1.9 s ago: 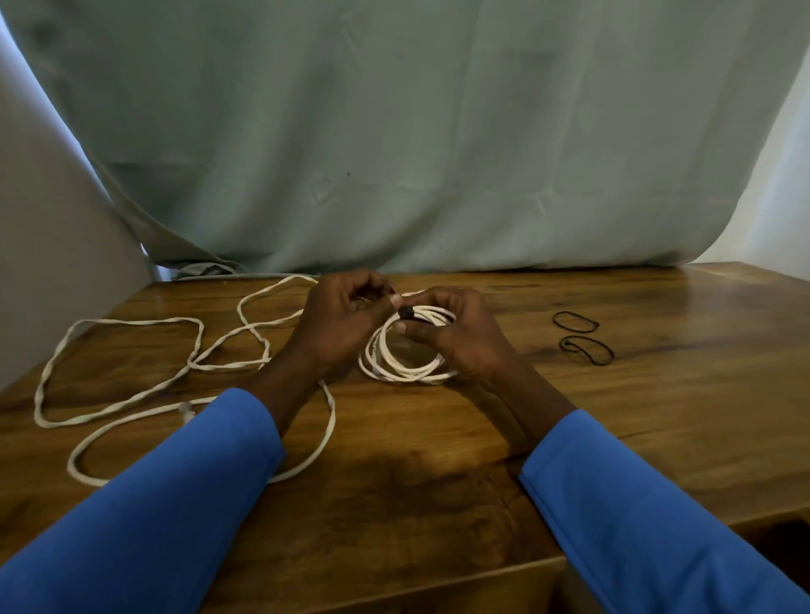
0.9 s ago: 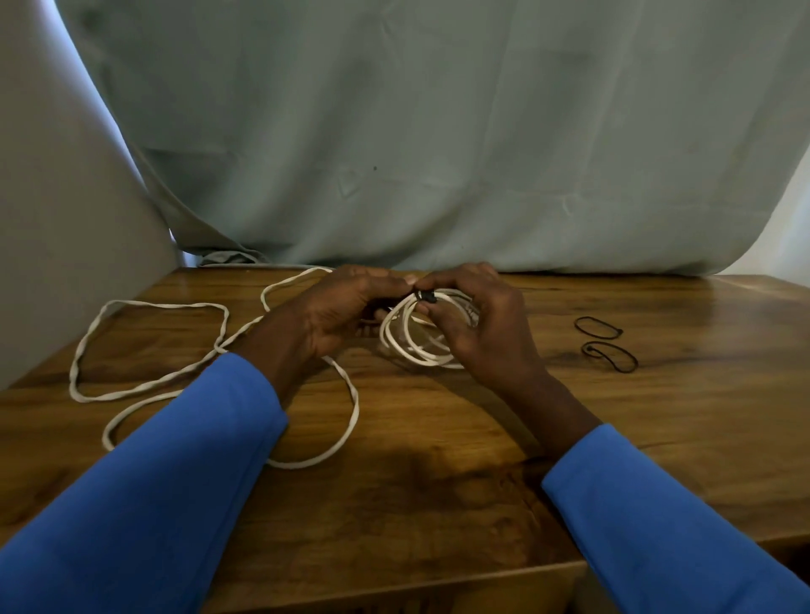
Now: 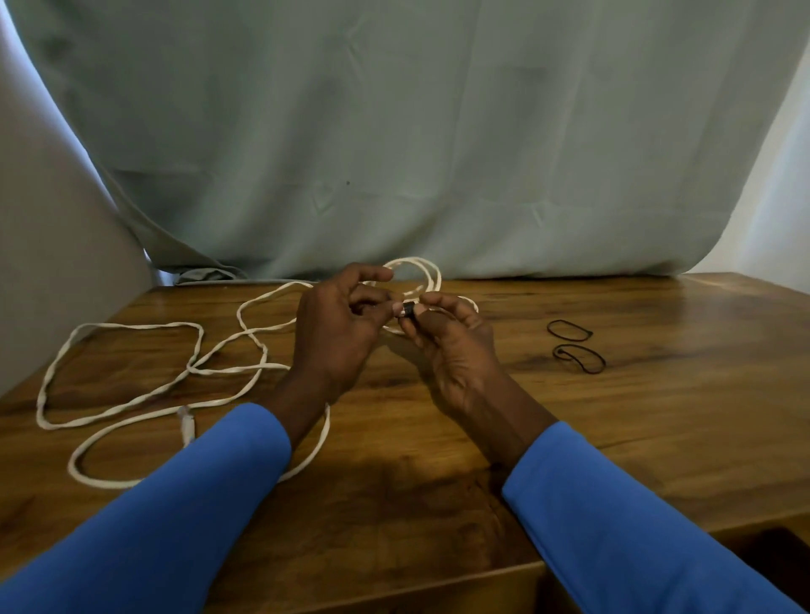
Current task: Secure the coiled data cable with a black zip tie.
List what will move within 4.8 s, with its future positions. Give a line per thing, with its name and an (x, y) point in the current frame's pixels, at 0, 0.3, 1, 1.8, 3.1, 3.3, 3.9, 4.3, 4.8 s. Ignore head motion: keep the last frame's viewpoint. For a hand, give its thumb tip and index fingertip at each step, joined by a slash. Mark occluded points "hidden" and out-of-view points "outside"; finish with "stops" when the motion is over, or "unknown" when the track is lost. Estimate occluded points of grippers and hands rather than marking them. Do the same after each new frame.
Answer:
coiled white data cable: (413, 289) (411, 263) (420, 264) (425, 269) (404, 269) (408, 271) (404, 270) (407, 268) (416, 276)
black zip tie: (408, 309) (408, 294) (421, 289) (416, 292) (397, 296) (401, 294) (404, 290) (402, 295) (419, 287)
left hand: (399, 304)/(390, 274) (397, 289)/(399, 279) (402, 300)/(401, 280) (409, 301)/(404, 281) (392, 309)/(367, 307) (397, 304)/(380, 304) (398, 281)/(387, 270) (401, 304)/(395, 279) (397, 291)/(397, 279)
right hand: (411, 313)/(419, 299) (410, 299)/(428, 291) (418, 295)/(433, 288) (416, 297)/(431, 291) (408, 301)/(416, 295) (406, 304)/(416, 297) (404, 296)/(416, 287) (408, 295)/(419, 286) (419, 292)/(427, 284)

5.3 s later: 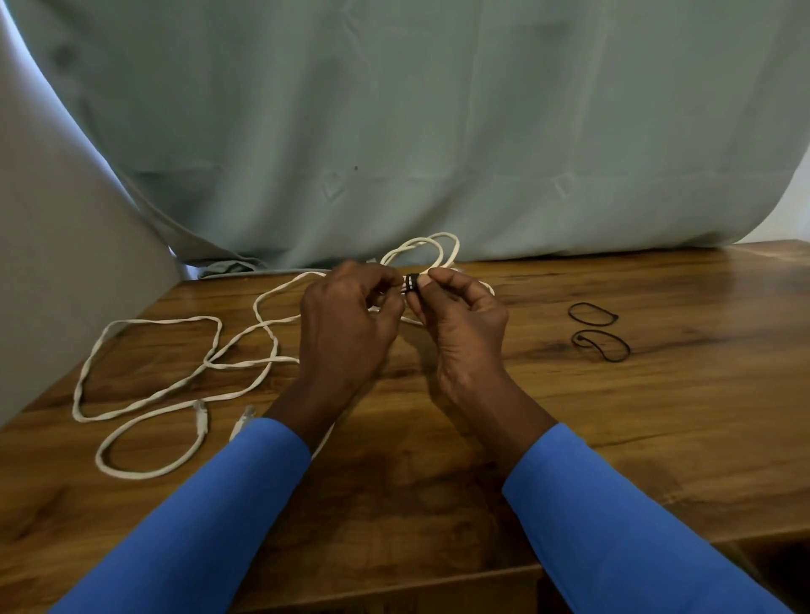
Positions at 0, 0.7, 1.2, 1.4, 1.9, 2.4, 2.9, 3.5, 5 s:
coiled white data cable: (419, 262) (408, 271) (394, 324) (395, 327) (403, 322) (402, 317) (401, 319) (400, 322) (402, 341)
black zip tie: (411, 282) (396, 301) (397, 297) (398, 301) (395, 300) (396, 292) (397, 292) (391, 301) (397, 313)
left hand: (395, 289)/(397, 277) (390, 307)/(394, 280) (387, 306)/(385, 297) (388, 311)/(383, 300) (388, 307)/(383, 301) (383, 299)/(384, 294) (381, 297)/(381, 292) (395, 311)/(382, 294) (399, 320)/(406, 307)
right hand: (417, 285)/(427, 277) (403, 303)/(407, 291) (393, 312)/(398, 279) (398, 319)/(395, 286) (405, 308)/(409, 300) (409, 300)/(413, 296) (411, 298)/(407, 292) (396, 312)/(403, 299) (407, 314)/(426, 300)

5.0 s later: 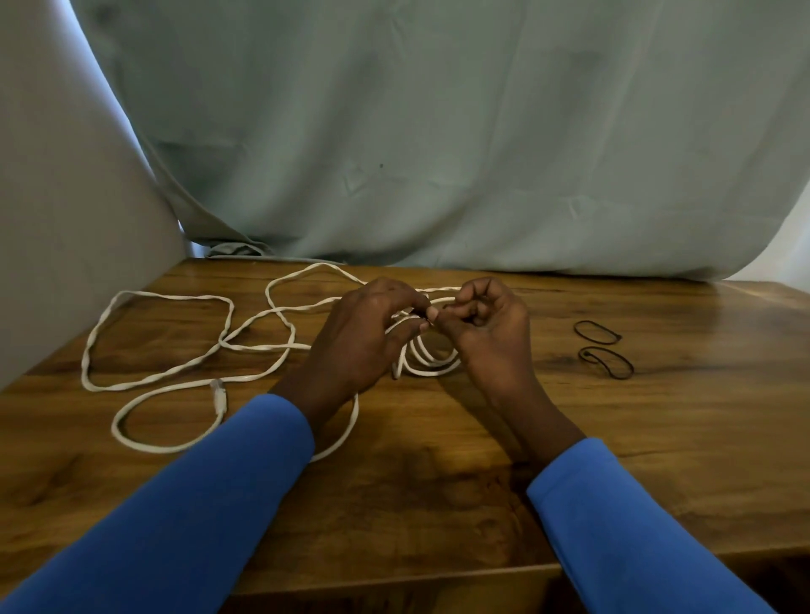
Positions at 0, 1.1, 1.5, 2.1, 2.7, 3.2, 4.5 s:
coiled white data cable: (425, 339) (428, 346) (432, 339) (431, 329) (433, 335) (421, 334) (418, 312)
black zip tie: (423, 311) (423, 307) (426, 303) (429, 299) (430, 294) (414, 301) (415, 278)
left hand: (424, 319)/(432, 306) (417, 304)/(414, 292) (417, 300)/(421, 295) (422, 298)/(426, 295) (418, 300)/(424, 298) (397, 281)/(403, 277) (400, 266)/(411, 294)
right hand: (433, 313)/(455, 301) (422, 313)/(422, 308) (433, 303)/(427, 297) (432, 305)/(432, 291) (437, 307)/(432, 296) (421, 311)/(422, 298) (451, 278)/(429, 297)

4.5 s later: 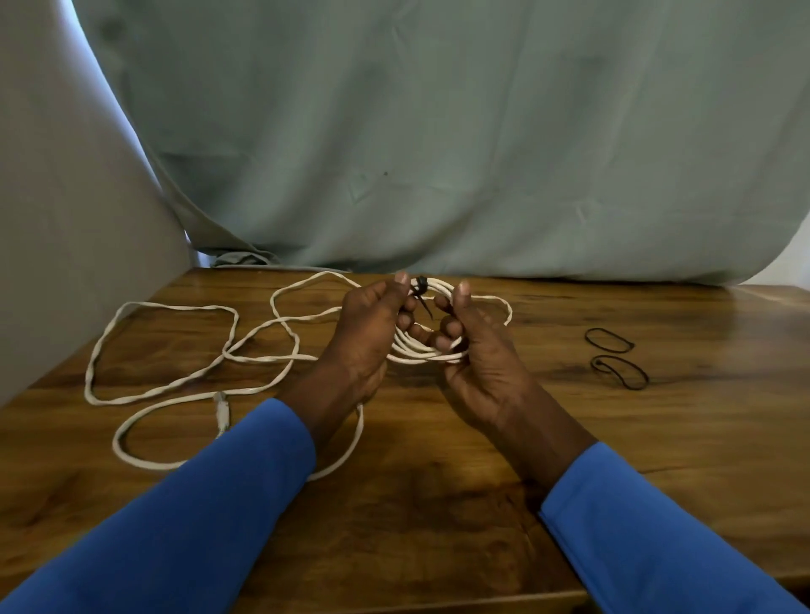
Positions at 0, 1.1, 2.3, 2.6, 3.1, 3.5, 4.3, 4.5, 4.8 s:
coiled white data cable: (424, 322) (417, 314) (405, 309) (403, 320) (416, 336) (424, 337) (438, 336) (442, 333) (433, 338)
black zip tie: (420, 287) (391, 287) (389, 279) (394, 282) (409, 299) (412, 299) (439, 292) (447, 295) (422, 302)
left hand: (405, 274)/(417, 304) (365, 282)/(378, 291) (369, 262)/(387, 281) (371, 265)/(392, 279) (391, 280)/(410, 300) (397, 280)/(406, 302) (436, 311)/(433, 306) (431, 314)/(429, 315) (409, 284)/(409, 287)
right hand: (457, 287)/(435, 306) (412, 333)/(406, 314) (442, 281)/(471, 241) (420, 317)/(417, 332) (417, 303)/(413, 311) (418, 315)/(415, 307) (439, 304)/(429, 304) (445, 302)/(437, 306) (426, 310)/(426, 293)

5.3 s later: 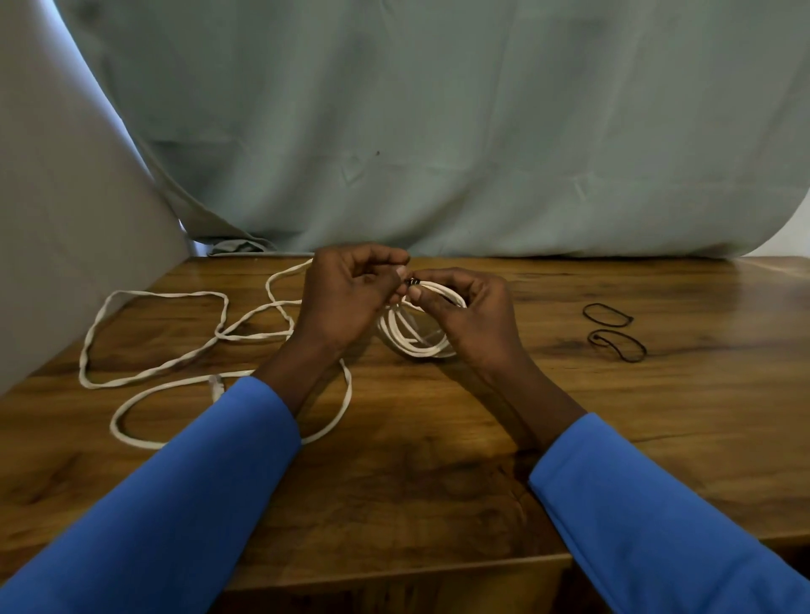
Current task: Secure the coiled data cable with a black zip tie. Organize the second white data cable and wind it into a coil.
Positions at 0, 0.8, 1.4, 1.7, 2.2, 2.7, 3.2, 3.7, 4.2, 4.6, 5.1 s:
coiled white data cable: (421, 320) (425, 317) (416, 322) (414, 323) (406, 335) (388, 340) (402, 329) (545, 293) (568, 290) stops
black zip tie: (411, 281) (414, 279) (402, 288) (401, 289) (399, 298) (393, 300) (403, 292) (570, 292) (573, 298) stops
left hand: (401, 271)/(406, 259) (399, 281)/(411, 268) (391, 281)/(402, 276) (390, 280)/(404, 277) (394, 291)/(399, 277) (390, 285)/(392, 295) (404, 307)/(404, 274) (521, 366)/(522, 301) (518, 393)/(514, 361) (381, 303)/(381, 268) (329, 268)/(342, 270)
right hand: (413, 292)/(417, 279) (414, 290)/(421, 275) (406, 299)/(413, 284) (405, 299)/(412, 285) (406, 311)/(416, 293) (405, 308)/(405, 295) (416, 298)/(423, 284) (563, 293)/(570, 296) (564, 255)/(592, 240) (420, 323)/(426, 316) (411, 322)/(406, 309)

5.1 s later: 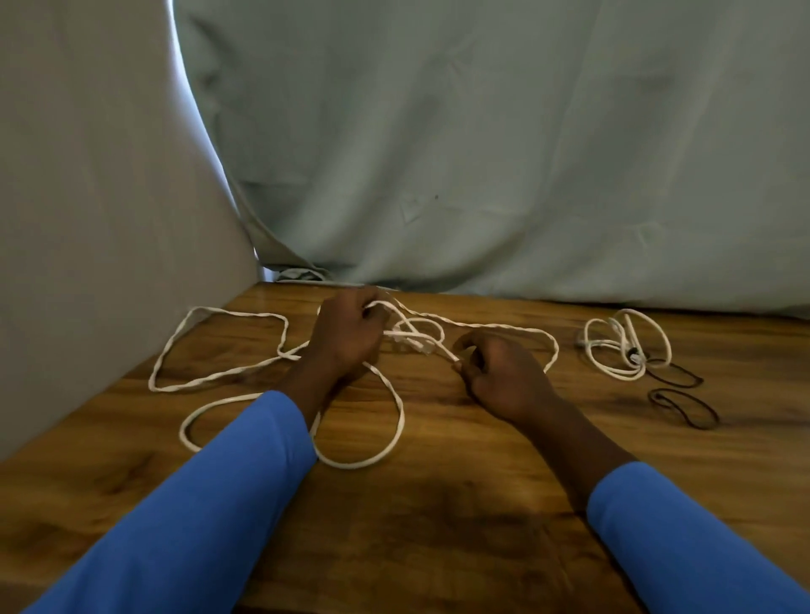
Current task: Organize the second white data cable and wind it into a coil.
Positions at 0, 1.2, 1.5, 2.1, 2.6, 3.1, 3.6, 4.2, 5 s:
long twisted white data cable: (281, 354) (191, 322) (249, 272) (334, 338) (295, 349) (303, 354) (270, 331) (374, 312) (411, 304)
left hand: (385, 302)/(396, 305) (345, 184)/(328, 208) (375, 112)/(363, 141) (390, 190)/(384, 212) (471, 345)/(439, 350) (467, 326)/(473, 319) (426, 292)/(384, 297) (459, 341)/(481, 322) (445, 290)/(442, 281)
right hand: (458, 361)/(454, 348) (465, 298)/(469, 344) (474, 286)/(477, 335) (529, 225)/(531, 268) (543, 191)/(518, 190) (484, 281)/(469, 298) (445, 297)/(466, 334) (613, 268)/(613, 284) (467, 304)/(469, 338)

